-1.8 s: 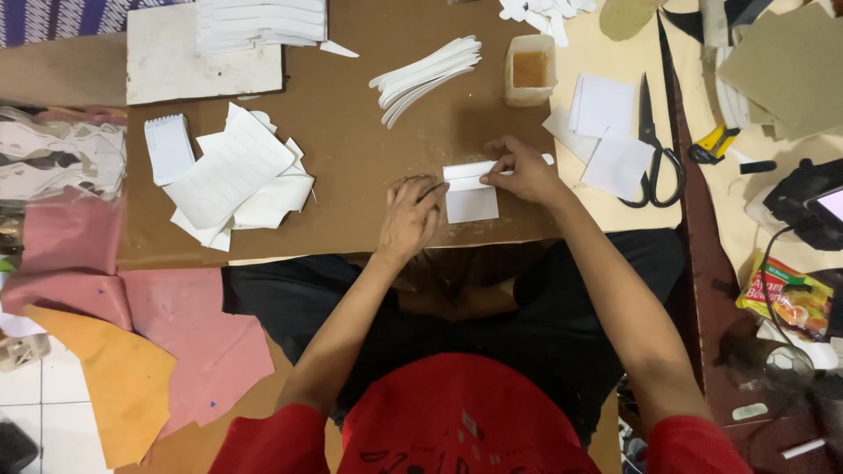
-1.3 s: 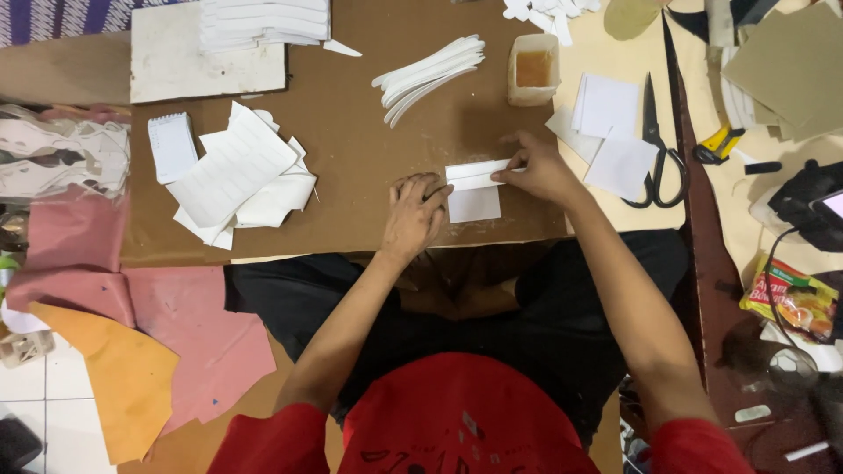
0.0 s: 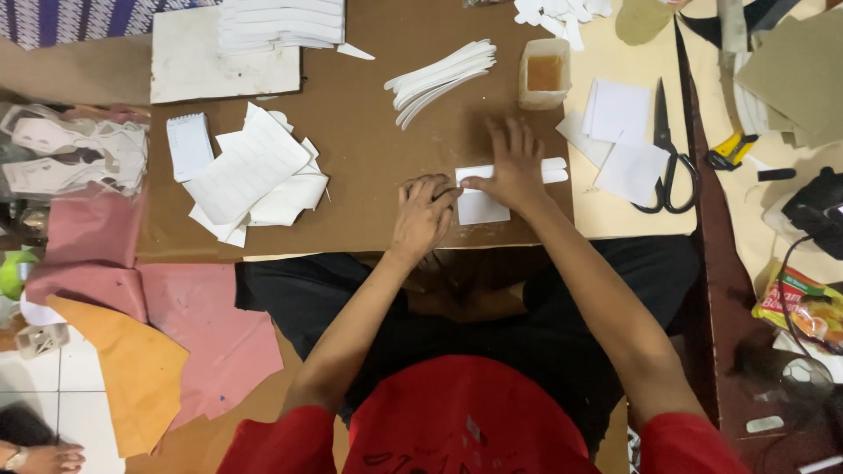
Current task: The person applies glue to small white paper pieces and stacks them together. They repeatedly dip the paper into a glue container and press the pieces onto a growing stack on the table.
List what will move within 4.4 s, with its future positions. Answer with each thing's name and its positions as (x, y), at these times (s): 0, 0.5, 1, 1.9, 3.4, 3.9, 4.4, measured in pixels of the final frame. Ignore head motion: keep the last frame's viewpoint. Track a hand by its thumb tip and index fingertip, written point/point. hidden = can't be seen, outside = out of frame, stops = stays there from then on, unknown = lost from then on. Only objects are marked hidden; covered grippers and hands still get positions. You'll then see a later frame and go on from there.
white rounded paper strip: hidden hidden hidden (471, 136) (510, 191) stops
left hand: (448, 207)/(462, 193) (448, 207)/(464, 194) (443, 195)/(451, 186) (447, 160)/(436, 147) (460, 193)/(460, 198) (464, 200)/(453, 202) (436, 187)/(438, 188)
right hand: (460, 183)/(488, 123) (487, 184)/(515, 124) (488, 182)/(518, 125) (495, 167)/(530, 123) (501, 191)/(505, 156) (501, 195)/(511, 162) (501, 194)/(512, 164)

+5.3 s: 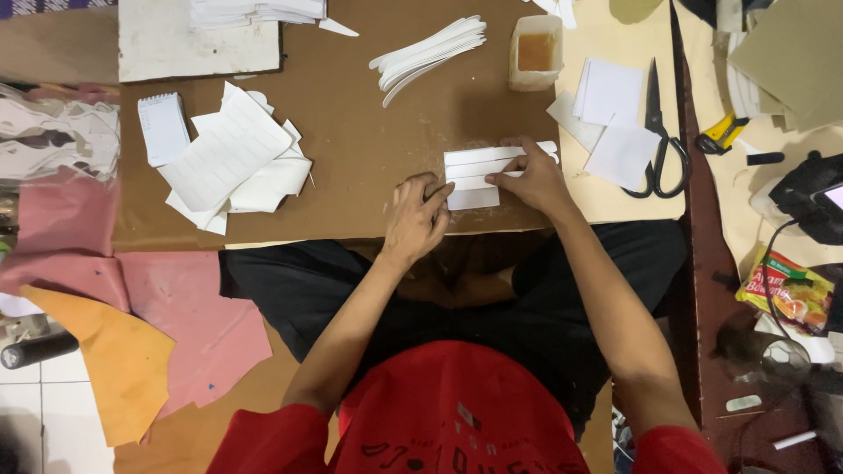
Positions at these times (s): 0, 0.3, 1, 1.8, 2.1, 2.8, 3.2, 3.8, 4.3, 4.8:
white rounded paper strip: hidden hidden hidden hidden hidden (471, 157) (500, 188) (522, 165) (507, 199) (497, 205)
left hand: (444, 206)/(455, 185) (443, 206)/(454, 186) (444, 205)/(454, 189) (437, 182)/(442, 176) (396, 109)/(376, 105) (439, 155)/(436, 138) (430, 186)/(440, 176) (471, 207)/(470, 192) (465, 203)/(460, 188) (449, 216)/(446, 206)
right hand: (492, 182)/(503, 149) (497, 183)/(510, 148) (477, 177)/(511, 114) (486, 179)/(519, 116) (498, 166)/(523, 125) (462, 165)/(471, 111) (500, 191)/(498, 149) (531, 156)/(570, 131) (523, 188)/(557, 143) (501, 204)/(493, 178)

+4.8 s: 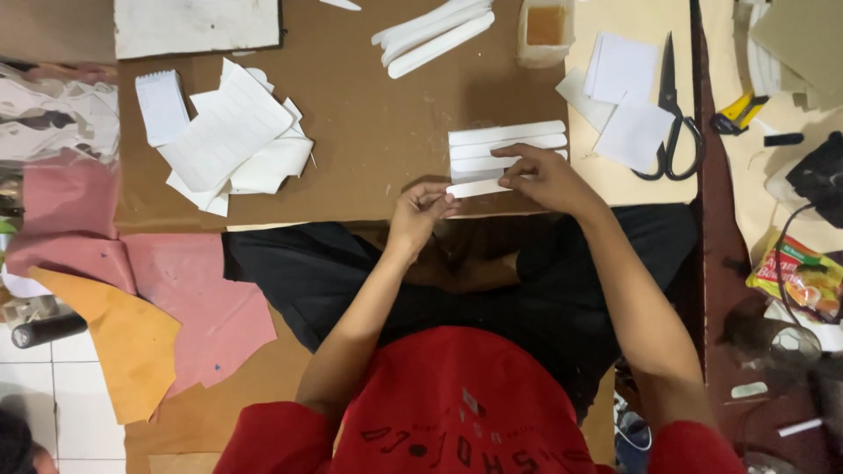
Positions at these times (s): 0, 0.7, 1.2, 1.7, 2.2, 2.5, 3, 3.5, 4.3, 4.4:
white rounded paper strip: (498, 186) (502, 174) (503, 175) (503, 175) (505, 176) (507, 177) (507, 177) (507, 177) (516, 172) (517, 171)
left hand: (450, 196)/(447, 187) (433, 191)/(447, 181) (436, 197)/(452, 181) (440, 198)/(454, 181) (441, 198)/(455, 185) (442, 196)/(456, 185) (442, 192)/(455, 188) (451, 160)/(442, 157) (472, 161)/(461, 152) (474, 164)/(466, 148)
right hand: (502, 184)/(494, 157) (503, 176)/(501, 149) (505, 176)/(500, 150) (513, 175)/(518, 146) (514, 178)/(517, 148) (471, 170)/(500, 109) (483, 179)/(538, 106) (499, 177)/(551, 105) (534, 187)/(550, 168) (531, 188)/(552, 166)

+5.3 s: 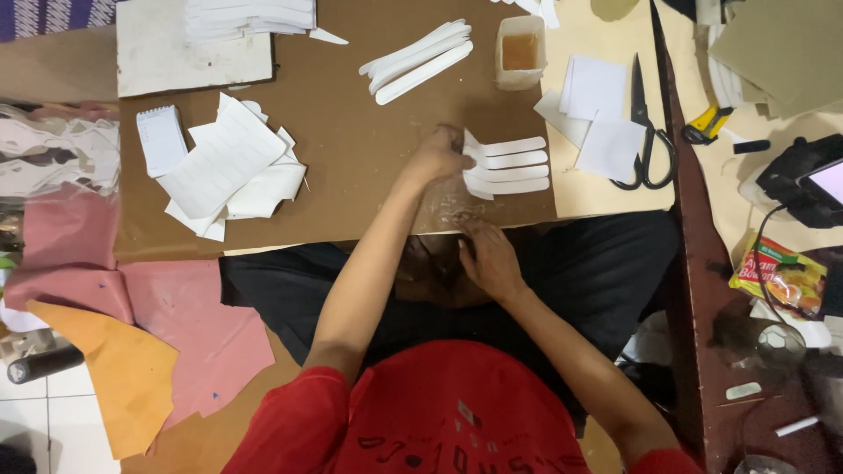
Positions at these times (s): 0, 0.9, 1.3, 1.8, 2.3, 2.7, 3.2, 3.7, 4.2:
white paper backing square: (477, 165) (421, 187) (417, 193) stops
white rounded paper strip: (504, 146) (436, 155) (435, 159) stops
white rounded paper strip: (506, 161) (425, 157) (422, 161) stops
white rounded paper strip: (507, 175) (411, 158) (408, 161) stops
white rounded paper strip: (508, 188) (398, 160) (397, 163) stops
white paper square: (610, 149) (610, 149) (610, 149) (610, 149) (610, 149) (610, 149) (605, 144) (515, 163) (494, 178)
left hand: (469, 160)/(462, 150) (429, 207)/(436, 187) (424, 200)/(414, 166) (419, 182)/(411, 151) (422, 179)/(425, 147) (430, 173)/(423, 150) (398, 164)/(401, 143) (496, 173)/(492, 165) (487, 160)/(484, 157)
right hand: (457, 240)/(458, 219) (467, 234)/(462, 211) (444, 196)/(448, 162) (434, 187)/(425, 136) (433, 171)/(427, 126) (443, 157)/(448, 122) (593, 150)/(638, 94) (528, 153)/(555, 132) (509, 175)/(551, 147)

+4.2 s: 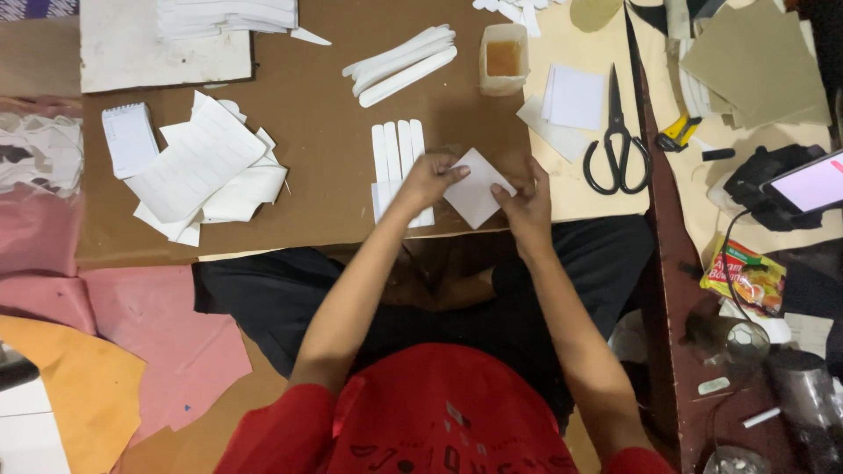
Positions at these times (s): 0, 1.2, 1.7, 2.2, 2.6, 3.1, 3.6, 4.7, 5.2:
white paper square: (477, 188) (464, 179) (464, 175) stops
left hand: (469, 171)/(465, 169) (496, 195)/(483, 158) (496, 186)/(481, 149) (503, 235)/(479, 196) (489, 241)/(472, 202) (482, 248)/(489, 218) (480, 252)/(492, 223) stops
right hand: (491, 185)/(529, 158) (474, 85)/(497, 63) (492, 72)/(504, 72) (501, 94)/(515, 109) (465, 162)/(452, 155) (466, 160)/(450, 157) (469, 190)/(449, 183) (460, 164)/(445, 154) (469, 207)/(452, 200)

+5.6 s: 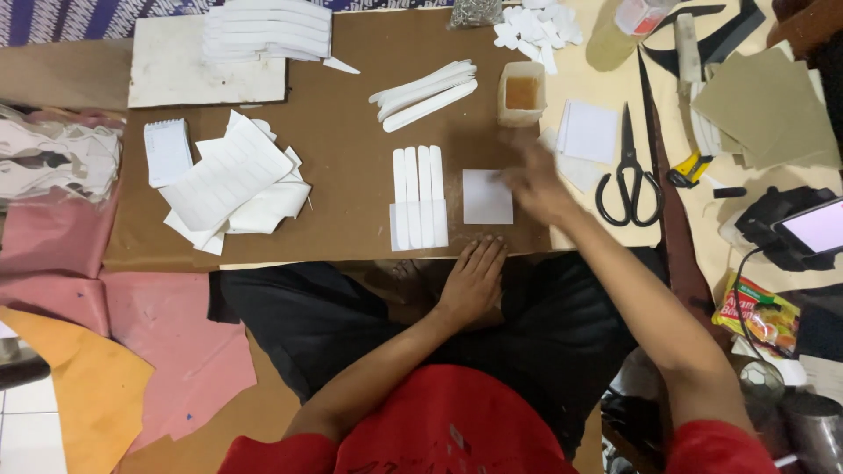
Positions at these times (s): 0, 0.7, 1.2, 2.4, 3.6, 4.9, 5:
right hand: (500, 174)/(498, 154) (527, 79)/(530, 80) (533, 145)/(532, 152) (519, 188)/(506, 185) (514, 239)/(504, 215) (509, 239)/(508, 215) (506, 220)/(506, 196)

